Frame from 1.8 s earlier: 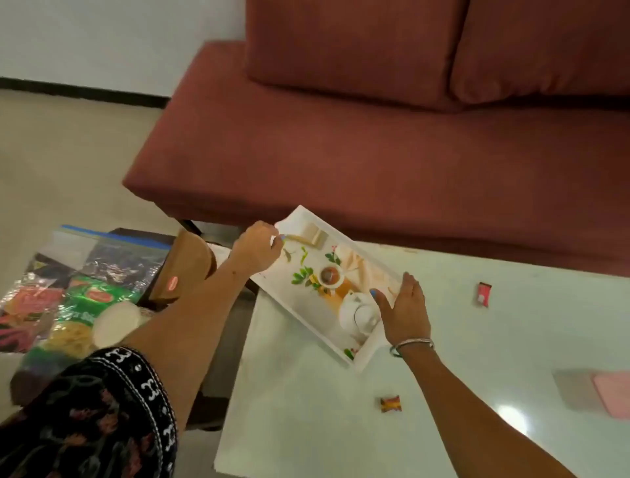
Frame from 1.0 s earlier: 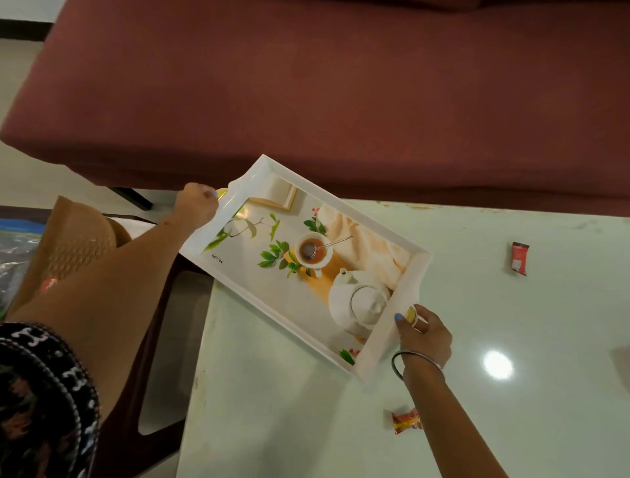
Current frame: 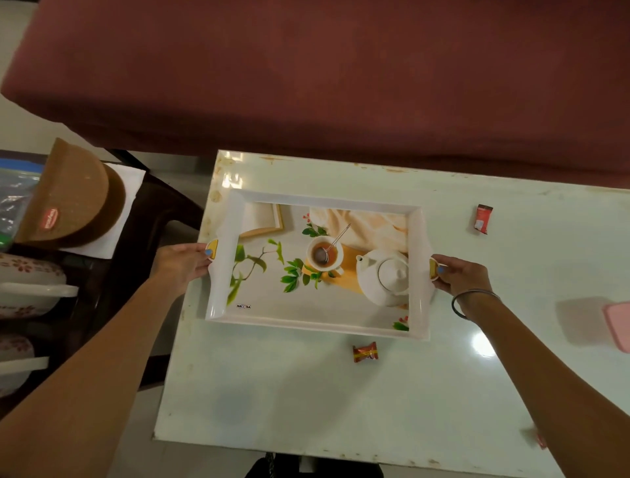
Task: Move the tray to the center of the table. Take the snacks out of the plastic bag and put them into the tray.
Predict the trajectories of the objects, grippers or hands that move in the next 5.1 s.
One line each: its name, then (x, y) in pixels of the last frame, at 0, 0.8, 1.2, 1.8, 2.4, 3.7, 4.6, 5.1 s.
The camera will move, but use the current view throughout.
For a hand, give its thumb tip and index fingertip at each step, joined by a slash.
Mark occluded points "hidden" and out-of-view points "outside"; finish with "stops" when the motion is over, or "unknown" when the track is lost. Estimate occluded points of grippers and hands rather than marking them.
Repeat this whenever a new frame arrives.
white printed serving tray: (320, 264) (232, 459) stops
clear zip bag with blue seal: (16, 200) (16, 200) (36, 237) (93, 262) (69, 137) (343, 256) (345, 240) (356, 247)
orange and black snack packet: outside outside outside outside outside hidden hidden (480, 395)
green Soya Sticks packet: outside outside outside outside outside (370, 403) (379, 407) (383, 409)
left hand: (215, 251)/(209, 249) outside outside outside outside (471, 259)/(478, 282) (430, 224)/(418, 312) (320, 286)/(311, 296)
right hand: (438, 274)/(434, 260) (173, 169)/(178, 163) outside outside/(16, 175) outside (465, 237)/(437, 267) (460, 263)/(434, 319) (537, 292)/(526, 279)

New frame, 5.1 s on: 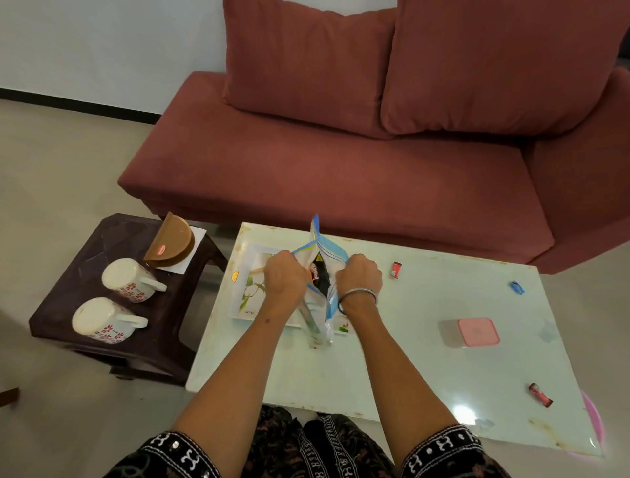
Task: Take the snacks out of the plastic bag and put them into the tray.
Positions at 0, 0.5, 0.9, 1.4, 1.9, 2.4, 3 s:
clear zip bag with blue seal: (319, 281) (329, 289) (339, 308) (313, 278) (297, 266) (299, 268) (320, 301)
orange and black snack packet: (319, 274) (326, 269) (325, 295) (349, 230) (352, 261) (354, 271) (360, 275)
green Soya Sticks packet: (313, 323) (306, 318) (298, 336) (296, 289) (278, 275) (283, 278) (299, 311)
left hand: (290, 261)/(287, 267) (305, 261)/(319, 258) (303, 281)/(315, 265) (279, 263)/(280, 248) (260, 264)/(262, 250) (269, 267)/(269, 253) (281, 292)/(281, 273)
right hand: (353, 268)/(356, 267) (351, 267)/(354, 271) (320, 304)/(338, 302) (376, 216)/(383, 203) (370, 261)/(364, 258) (368, 254)/(367, 255) (298, 306)/(308, 304)

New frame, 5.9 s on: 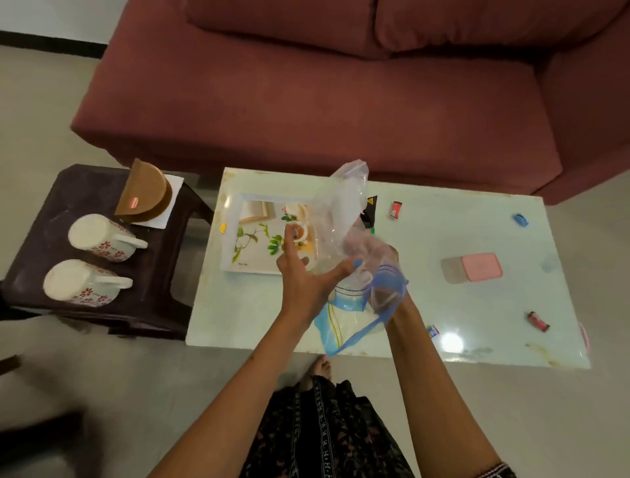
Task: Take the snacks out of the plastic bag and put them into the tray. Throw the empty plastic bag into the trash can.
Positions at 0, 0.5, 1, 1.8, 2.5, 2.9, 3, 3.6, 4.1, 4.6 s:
clear zip bag with blue seal: (352, 256) (404, 303) outside outside outside (606, 327) (589, 322) (566, 325) (592, 331) (592, 331)
left hand: (366, 265)/(307, 222) (381, 294)/(387, 272) (607, 361)/(605, 337) outside outside outside outside/(627, 288) (606, 300)/(607, 293) (599, 280)/(599, 270) (539, 285)/(524, 273)

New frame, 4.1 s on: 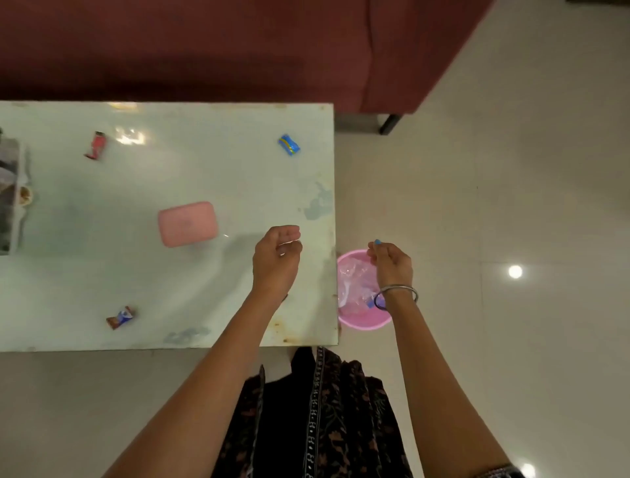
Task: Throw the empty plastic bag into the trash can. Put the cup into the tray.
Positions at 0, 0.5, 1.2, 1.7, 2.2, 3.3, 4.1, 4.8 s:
left hand: (289, 244)/(293, 228) (12, 289)/(19, 265) outside outside outside outside outside outside
right hand: (372, 242)/(363, 248) (154, 234)/(156, 229) outside outside outside outside outside outside

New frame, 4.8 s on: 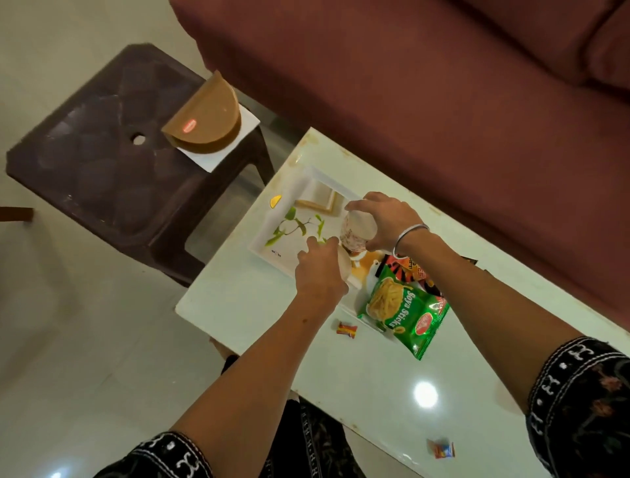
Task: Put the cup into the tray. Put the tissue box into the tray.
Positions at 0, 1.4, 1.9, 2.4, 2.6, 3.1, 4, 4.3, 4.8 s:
white floral mug: (338, 264) (343, 276) stops
brown semicircular tissue holder: (205, 116) (205, 116) (205, 116) (205, 116) (211, 103) (221, 104) (298, 218) stops
left hand: (344, 288)/(335, 245) (318, 257)/(284, 223) (195, 154)/(174, 131) (193, 137)/(187, 105) (206, 143)/(201, 96) (205, 129)/(196, 90) (288, 227)/(295, 208) (290, 233)/(298, 213) (204, 126)/(196, 114)
right hand: (365, 249)/(349, 207) (354, 228)/(362, 186) (236, 142)/(253, 127) (212, 120)/(234, 131) (216, 126)/(217, 129) (206, 88)/(227, 93) (293, 228)/(307, 209) (297, 240)/(309, 218) (232, 156)/(248, 153)

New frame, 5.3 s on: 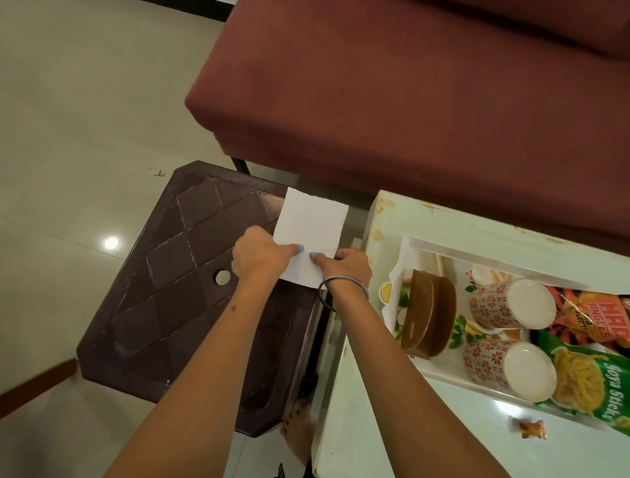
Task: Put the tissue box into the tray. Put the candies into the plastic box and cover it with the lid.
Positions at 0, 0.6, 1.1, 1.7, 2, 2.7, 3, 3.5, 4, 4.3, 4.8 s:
orange and black snack packet: (591, 317) (591, 317) (591, 317) (591, 317) (591, 317) (591, 317) (599, 317) outside outside outside outside
green Soya Sticks packet: (589, 382) (589, 382) (589, 382) (589, 382) (589, 382) (589, 382) (608, 389) outside outside outside outside
white floral mug: (514, 305) (514, 305) (514, 305) (514, 305) (514, 305) (514, 305) (518, 303) (559, 310) outside outside outside
white floral mug: (512, 369) (512, 369) (512, 369) (512, 369) (512, 369) (512, 369) (515, 366) (557, 377) outside outside outside
brown semicircular tissue holder: (428, 313) (428, 313) (428, 313) (428, 313) (428, 313) (428, 313) (437, 317) (471, 321) (579, 370) (587, 379) (565, 373)
white paper tissue: (309, 235) (431, 283) (445, 306) (438, 313) (438, 319) (438, 319) (438, 319) (474, 324) (588, 377) (597, 386) (573, 378)
left hand: (300, 243)/(269, 246) (411, 308)/(410, 299) (446, 339)/(443, 325) (433, 353)/(426, 344) (404, 350)/(404, 344) (390, 292)/(376, 288) (397, 296)/(381, 290) (425, 298)/(416, 289) (516, 340)/(523, 340) (520, 351)/(532, 350) (512, 351)/(497, 339)
right hand: (311, 250)/(327, 262) (441, 315)/(442, 306) (451, 345)/(453, 321) (437, 354)/(435, 348) (498, 354)/(494, 356) outside/(619, 363) outside outside outside outside outside

